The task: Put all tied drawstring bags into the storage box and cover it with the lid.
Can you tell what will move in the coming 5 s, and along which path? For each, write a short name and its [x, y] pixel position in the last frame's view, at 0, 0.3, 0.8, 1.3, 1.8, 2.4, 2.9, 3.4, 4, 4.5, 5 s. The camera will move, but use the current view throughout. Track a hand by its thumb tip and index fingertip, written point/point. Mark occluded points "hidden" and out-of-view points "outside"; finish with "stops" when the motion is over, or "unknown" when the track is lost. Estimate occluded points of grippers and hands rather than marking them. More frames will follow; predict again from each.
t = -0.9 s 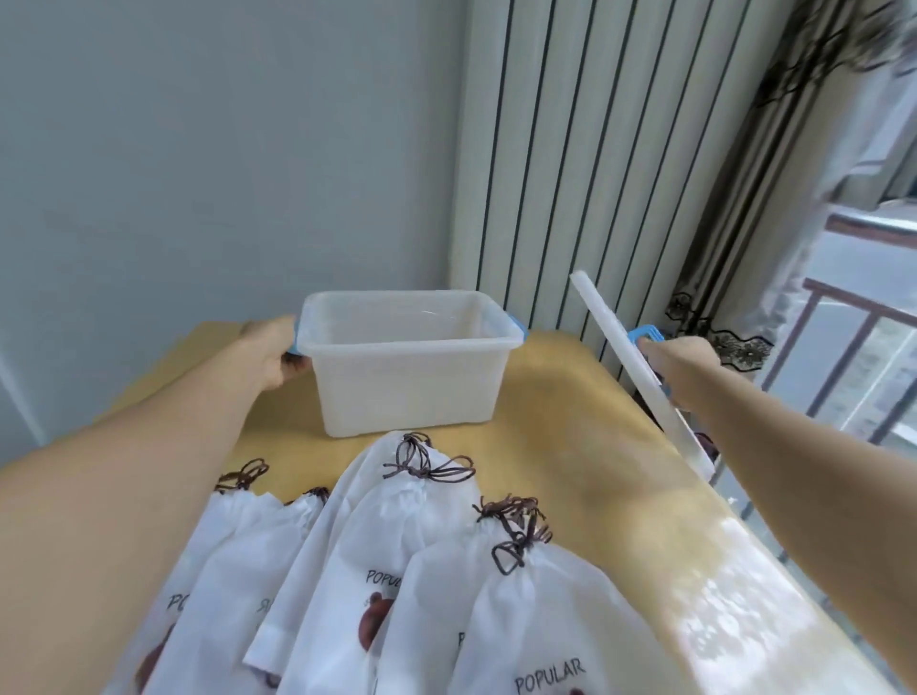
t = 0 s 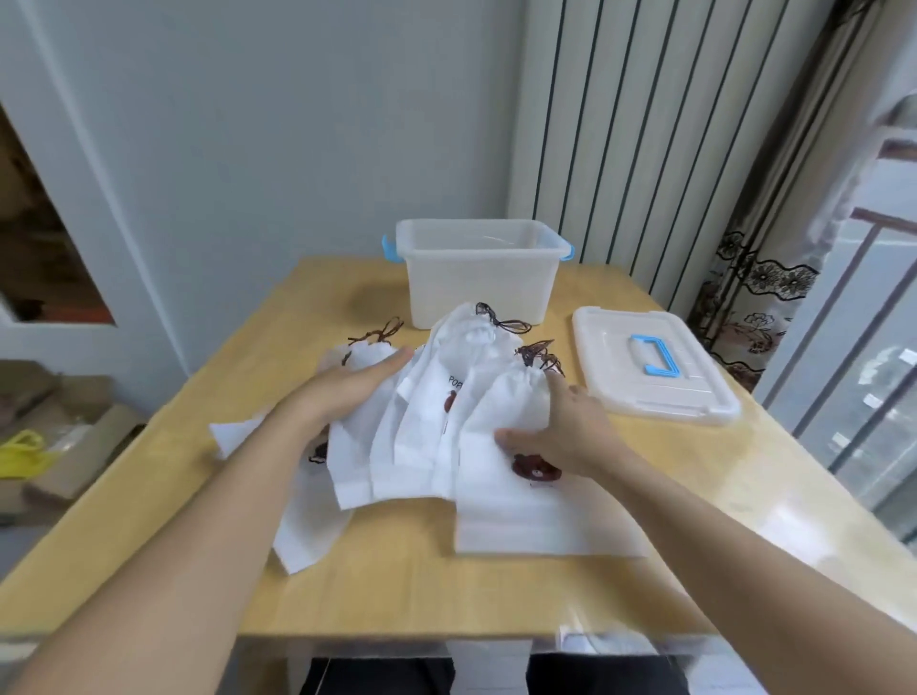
white plastic lid with blue handle: [652, 361] [652, 361] [652, 361] [652, 361] [652, 361] [652, 361] [652, 361] [645, 344] [552, 186] [493, 219] [487, 255]
bunch of white drawstring bags: [437, 430] [437, 421] [448, 372] [507, 212] [522, 144] [450, 272] [500, 253] [490, 251] [469, 262] [477, 267] hidden
translucent storage box with blue latches: [480, 272] [480, 272] [480, 272] [480, 272] [474, 254] [466, 271] [483, 281] stops
left hand: [413, 350]/[367, 373] [371, 348]/[304, 347] unknown
right hand: [497, 441]/[544, 383] [484, 406]/[537, 355] [437, 352]/[454, 334] [504, 192]/[517, 178] [538, 163]/[532, 146] [481, 313]/[478, 309] [621, 319]/[656, 326] [653, 326]/[665, 333] [546, 172]/[580, 174] [481, 227]/[514, 212] [501, 202]/[514, 223]

